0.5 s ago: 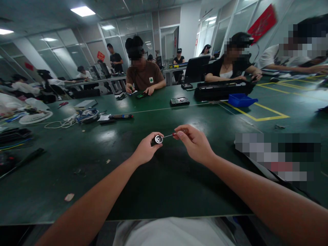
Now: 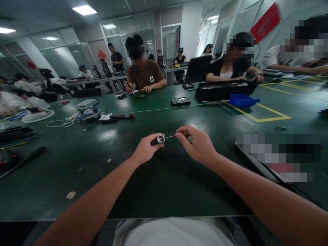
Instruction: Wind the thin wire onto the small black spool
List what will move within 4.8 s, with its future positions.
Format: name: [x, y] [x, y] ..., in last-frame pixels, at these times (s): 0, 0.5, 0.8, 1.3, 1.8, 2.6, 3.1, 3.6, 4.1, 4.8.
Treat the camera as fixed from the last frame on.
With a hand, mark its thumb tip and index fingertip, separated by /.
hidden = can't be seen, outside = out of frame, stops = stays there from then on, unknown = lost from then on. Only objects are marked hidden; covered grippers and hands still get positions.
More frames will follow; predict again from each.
small black spool with silver rim: [159, 139] [160, 142] [161, 142] [161, 142] [160, 141] [161, 140] [162, 141] [157, 136] [165, 145] [157, 140]
small round metal insert: hidden hidden hidden hidden hidden hidden [165, 141] [170, 150] hidden hidden
left hand: [163, 145]/[165, 135] [164, 147]/[167, 137] [165, 147]/[167, 138] [165, 146]/[167, 137] [165, 145]/[166, 135] [164, 145]/[166, 135] [164, 146]/[167, 136] [162, 137]/[161, 131] [171, 151]/[174, 148] [164, 139]/[166, 139]
right hand: [177, 135]/[177, 136] [178, 135]/[173, 128] [179, 132]/[173, 130] [179, 132]/[175, 131] [180, 130]/[177, 131] [185, 124]/[184, 129] [182, 129]/[181, 131] [184, 127]/[182, 129] [183, 128]/[181, 130] [182, 129]/[180, 131]

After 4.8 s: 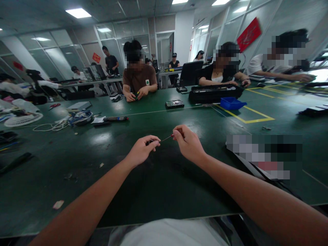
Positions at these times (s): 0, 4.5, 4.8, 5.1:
small black spool with silver rim: [151, 143] hidden [69, 142] [111, 134]

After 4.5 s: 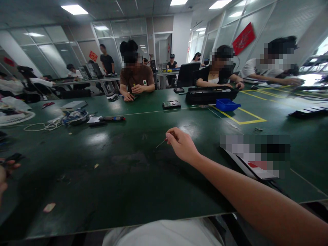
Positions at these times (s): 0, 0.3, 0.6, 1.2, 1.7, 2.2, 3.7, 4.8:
thin metal pick with red handle: [164, 141] [165, 141] [168, 140] [163, 140] [161, 139] [163, 140] [161, 141] [169, 131]
small black spool with silver rim: hidden [61, 142] [106, 134] [150, 146] [148, 142] [151, 145] [149, 143] [152, 146]
right hand: [167, 134]/[166, 137] [166, 134]/[165, 137] [167, 133]/[167, 133] [168, 134]/[166, 133] [164, 137]/[165, 137] [167, 136]/[165, 140] [167, 138]/[165, 137] [177, 125]/[175, 127]

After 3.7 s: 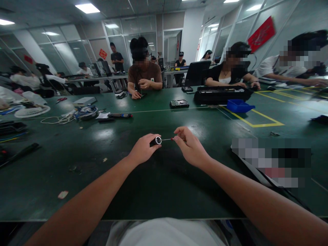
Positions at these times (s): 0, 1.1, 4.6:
thin metal pick with red handle: [170, 139] [178, 130] [175, 134]
left hand: [160, 145]/[162, 137] [166, 148]/[164, 143] unknown
right hand: [176, 137]/[174, 135] [187, 124]/[185, 126] [183, 126]/[180, 130]

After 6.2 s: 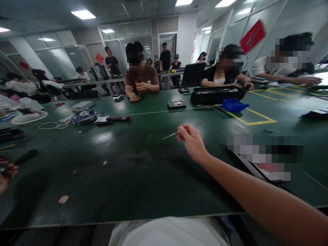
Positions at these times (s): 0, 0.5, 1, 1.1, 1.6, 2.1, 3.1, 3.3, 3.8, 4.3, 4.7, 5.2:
thin metal pick with red handle: [173, 135] [173, 135] [171, 142] [173, 142] [170, 136] [171, 137] [169, 138] [169, 138] [169, 138] [168, 139] stops
small black spool with silver rim: hidden [27, 153] [115, 124] [136, 127] [154, 142] [156, 144] stops
right hand: [180, 127]/[178, 131] [179, 127]/[177, 131] [174, 130]/[175, 138] [176, 129]/[175, 137] [176, 129]/[174, 132] [176, 129]/[174, 133] [173, 131]/[176, 139] [174, 131]/[173, 137] [174, 131]/[173, 136] [172, 138]/[171, 136] stops

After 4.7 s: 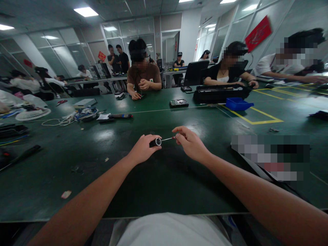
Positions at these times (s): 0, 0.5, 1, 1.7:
thin metal pick with red handle: [171, 138] [171, 138] [173, 134] [178, 130]
small round metal insert: hidden hidden [161, 141] [167, 140]
left hand: [160, 147]/[162, 140] [160, 147]/[162, 139] [161, 144]/[163, 136] [157, 141]/[159, 132]
right hand: [176, 134]/[172, 132] [175, 134]/[172, 132] [181, 126]/[179, 130] [188, 121]/[186, 125]

